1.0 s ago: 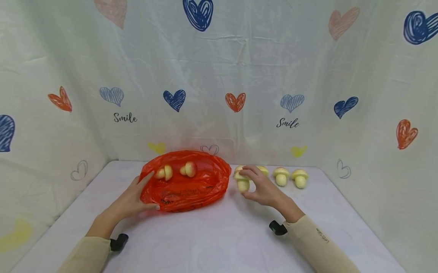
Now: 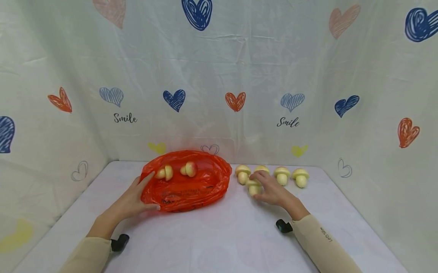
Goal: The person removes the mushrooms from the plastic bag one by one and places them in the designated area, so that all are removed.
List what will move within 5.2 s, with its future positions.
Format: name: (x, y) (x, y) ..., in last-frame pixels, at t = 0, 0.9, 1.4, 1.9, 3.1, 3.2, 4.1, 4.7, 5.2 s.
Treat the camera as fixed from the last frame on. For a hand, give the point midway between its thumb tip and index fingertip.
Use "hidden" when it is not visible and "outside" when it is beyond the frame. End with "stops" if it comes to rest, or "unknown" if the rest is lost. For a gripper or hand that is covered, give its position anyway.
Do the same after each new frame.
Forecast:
right hand: (251, 190) (250, 189) (249, 189) (249, 189) (214, 173) (209, 173) (186, 173) (184, 173) (182, 176)

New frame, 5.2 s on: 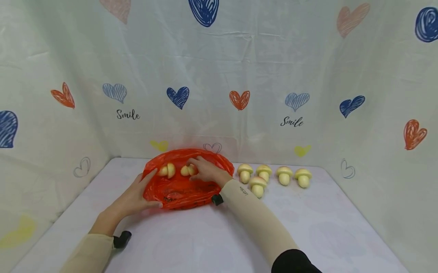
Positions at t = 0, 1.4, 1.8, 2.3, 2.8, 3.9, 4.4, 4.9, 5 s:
cream toy mushroom: (188, 170) (188, 175) (191, 176) (189, 177) (188, 177) (192, 175) (206, 174) (225, 177) (230, 177)
right hand: (184, 174) (185, 174) (186, 174) (183, 177) (181, 178) (185, 177) (200, 176) (221, 179) (226, 179)

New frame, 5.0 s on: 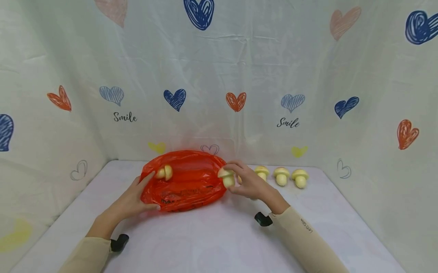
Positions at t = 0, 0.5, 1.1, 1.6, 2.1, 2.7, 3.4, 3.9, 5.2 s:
cream toy mushroom: (227, 178) (256, 179) (270, 180) (276, 184) stops
right hand: (223, 180) (253, 180) (268, 183) (273, 185) (273, 188) (272, 189) (271, 189) (271, 187) (241, 187)

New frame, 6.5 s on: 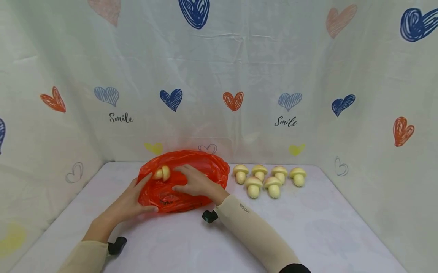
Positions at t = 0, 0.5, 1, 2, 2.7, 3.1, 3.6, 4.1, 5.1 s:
cream toy mushroom: (163, 174) (163, 174) (161, 175) (164, 179) (164, 181) (165, 181) (167, 180) (175, 181) (214, 179)
right hand: (169, 181) (162, 179) (157, 179) (158, 180) (156, 182) (157, 183) (159, 183) (168, 184) (209, 182)

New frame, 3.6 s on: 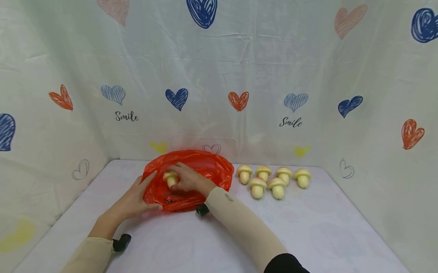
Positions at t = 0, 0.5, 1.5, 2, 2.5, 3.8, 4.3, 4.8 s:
cream toy mushroom: (171, 179) (179, 181) (218, 179) (242, 175) (265, 175) (296, 181) (298, 185) (297, 188)
right hand: (163, 181) (172, 183) (214, 182) (239, 179) (263, 179) (293, 182) (296, 186) (295, 189)

